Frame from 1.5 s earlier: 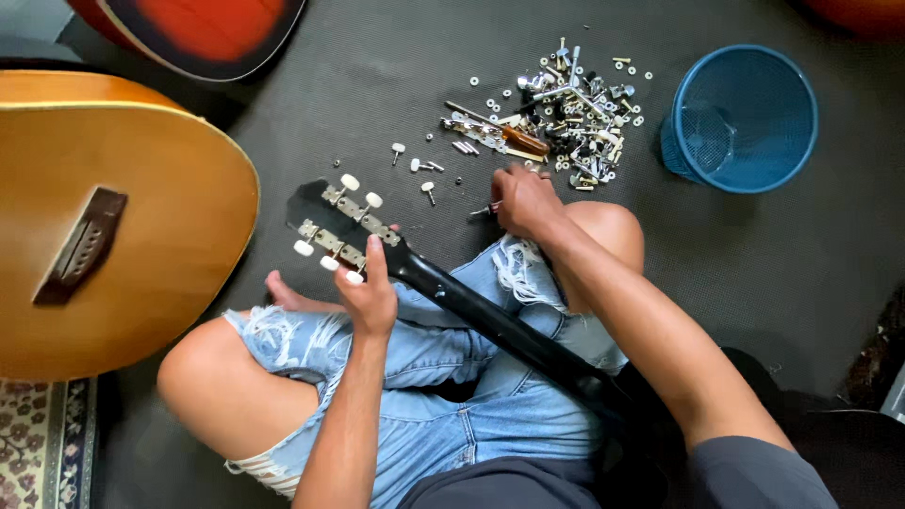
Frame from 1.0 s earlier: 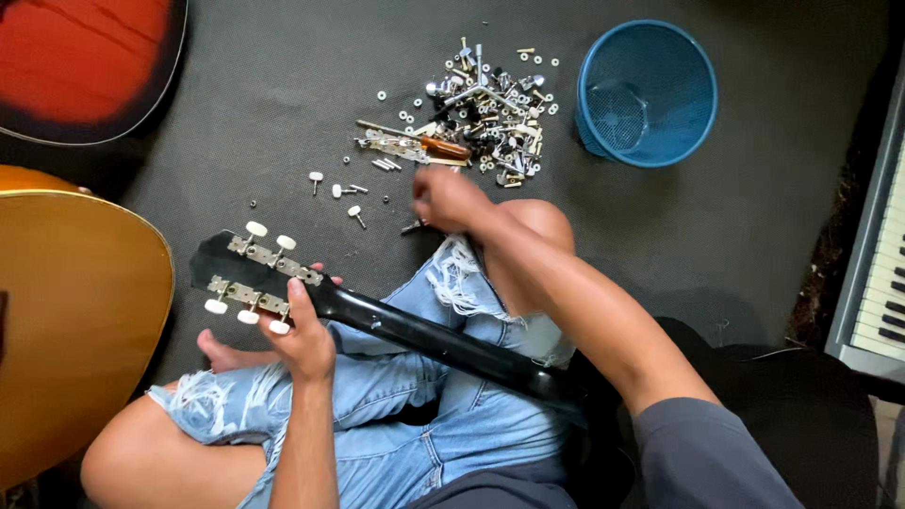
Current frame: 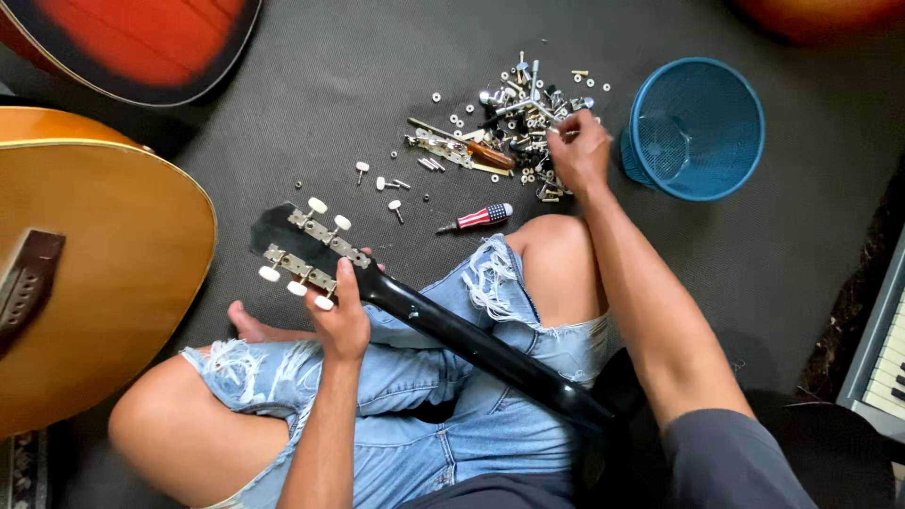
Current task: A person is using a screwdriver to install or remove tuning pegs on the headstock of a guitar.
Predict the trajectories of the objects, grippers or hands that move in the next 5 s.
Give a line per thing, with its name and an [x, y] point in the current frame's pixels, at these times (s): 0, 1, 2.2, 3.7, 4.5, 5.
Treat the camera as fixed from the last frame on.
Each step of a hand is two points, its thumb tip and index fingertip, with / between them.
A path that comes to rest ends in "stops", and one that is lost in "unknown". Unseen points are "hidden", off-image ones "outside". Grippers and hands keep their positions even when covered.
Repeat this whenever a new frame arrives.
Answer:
black guitar: [474, 344] [476, 359] [469, 363] [455, 369] [451, 378] [481, 388]
tuning peg with white button: [561, 131] [363, 248] [355, 250] [352, 248] [330, 259] [340, 260]
left hand: [368, 256]/[356, 251] [350, 270]/[320, 248] [344, 272]/[311, 251] [345, 271]/[291, 264] [334, 275]/[216, 300] [324, 282]/[246, 257]
right hand: [558, 135]/[562, 136] [375, 252]/[367, 232] [358, 253]/[350, 239] [355, 267]/[354, 245] [367, 319]/[366, 274] [384, 340]/[376, 292]

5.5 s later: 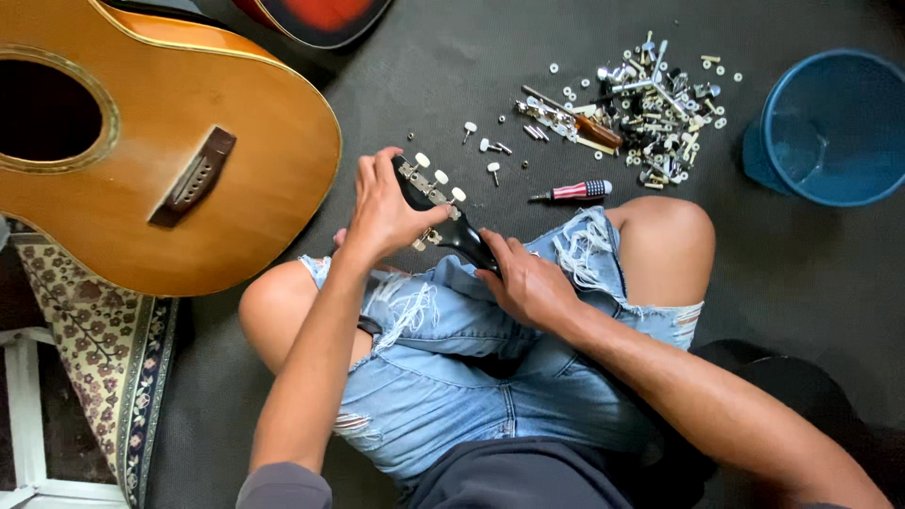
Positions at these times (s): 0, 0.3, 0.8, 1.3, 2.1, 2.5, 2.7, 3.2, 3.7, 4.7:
right hand: [483, 276]/[483, 234] [482, 271]/[481, 230] [481, 270]/[481, 230] [469, 259]/[457, 205] [466, 258]/[450, 204] [470, 257]/[452, 206] [471, 258]/[453, 207] [470, 258]/[452, 208] [469, 257]/[466, 191] [471, 258]/[468, 194]

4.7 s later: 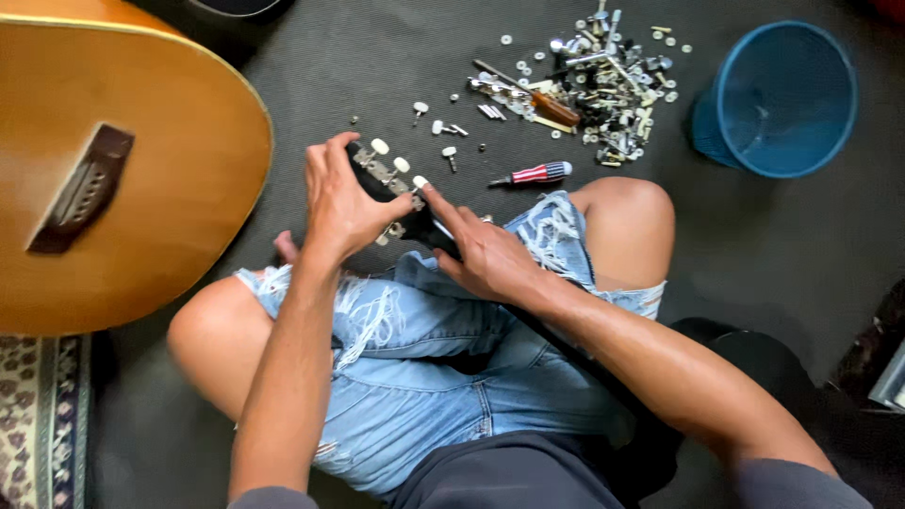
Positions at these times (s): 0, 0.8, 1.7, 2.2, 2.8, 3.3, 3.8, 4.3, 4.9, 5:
black guitar: [540, 327] [534, 324] [535, 326] [536, 327] [534, 313] stops
right hand: [440, 256]/[430, 186] [437, 256]/[420, 188] [437, 253]/[419, 185] [440, 251]/[431, 172] [436, 224]/[439, 161] [417, 183]/[419, 179] [424, 190]/[417, 172] [423, 191]/[419, 174] [461, 150]/[452, 119] [488, 118]/[479, 86]

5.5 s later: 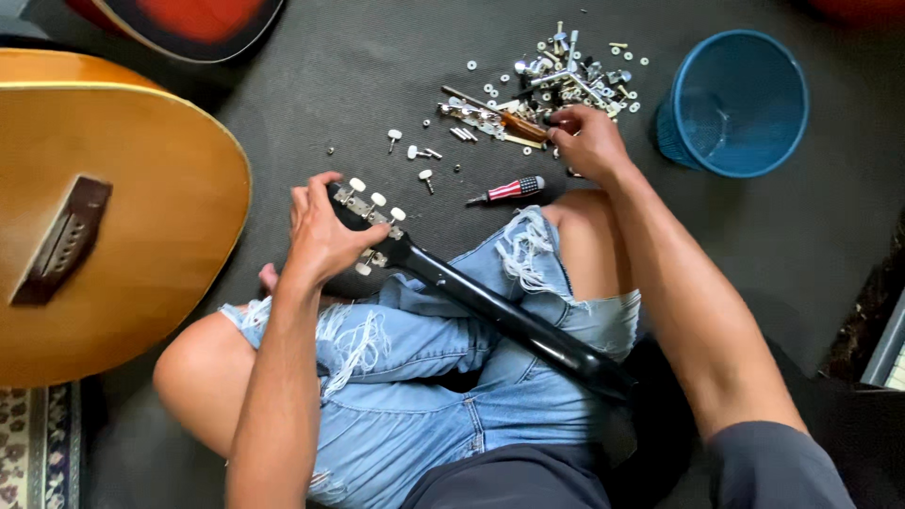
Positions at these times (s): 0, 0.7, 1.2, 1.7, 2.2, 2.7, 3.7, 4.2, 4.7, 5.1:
small metal tuner part: hidden hidden hidden hidden [474, 138] [450, 154] [422, 200] [420, 206] [409, 219] [404, 225]
right hand: [550, 134]/[552, 119] [501, 154]/[500, 143] [478, 151]/[470, 142] [475, 152]/[480, 143] [476, 153]/[476, 142] [454, 164]/[452, 149] [428, 207]/[423, 197] [419, 209]/[419, 200] [419, 223]/[417, 219] [411, 228]/[403, 220]

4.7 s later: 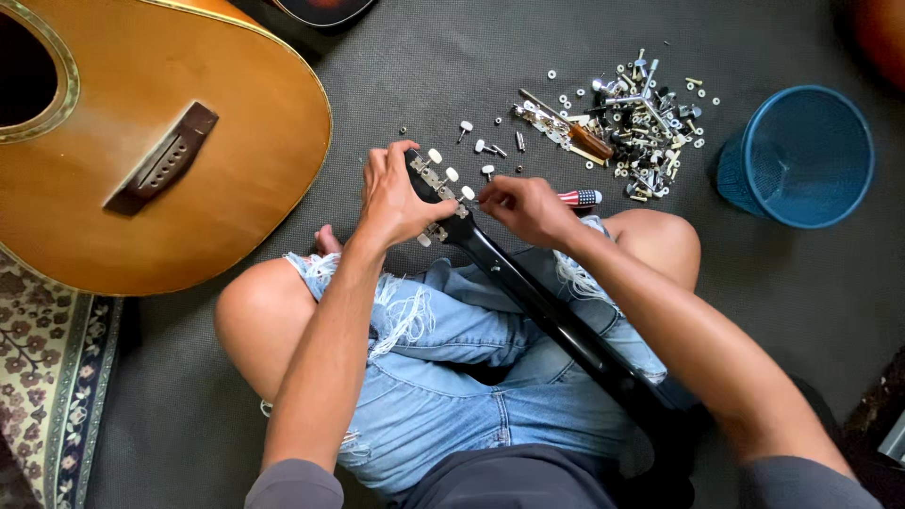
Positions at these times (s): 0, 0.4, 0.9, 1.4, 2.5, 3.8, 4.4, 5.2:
tuning peg with white button: [467, 194] [467, 192] [468, 192] [471, 192] [468, 193] [480, 185] stops
small metal tuner part: [479, 201] [466, 208] [465, 208] [462, 208] hidden hidden hidden hidden
left hand: [459, 207]/[414, 147] [460, 207]/[415, 146] [461, 206]/[415, 144] [463, 207]/[418, 143] [457, 207]/[419, 140] [452, 189]/[438, 173] [453, 188]/[436, 172] [462, 168]/[441, 188]
right hand: [489, 206]/[488, 202] [471, 212]/[465, 204] [464, 213]/[463, 200] [464, 213]/[463, 200] [461, 205]/[459, 192] [486, 176]/[479, 171] [477, 189]/[476, 175] [482, 186]/[479, 181]

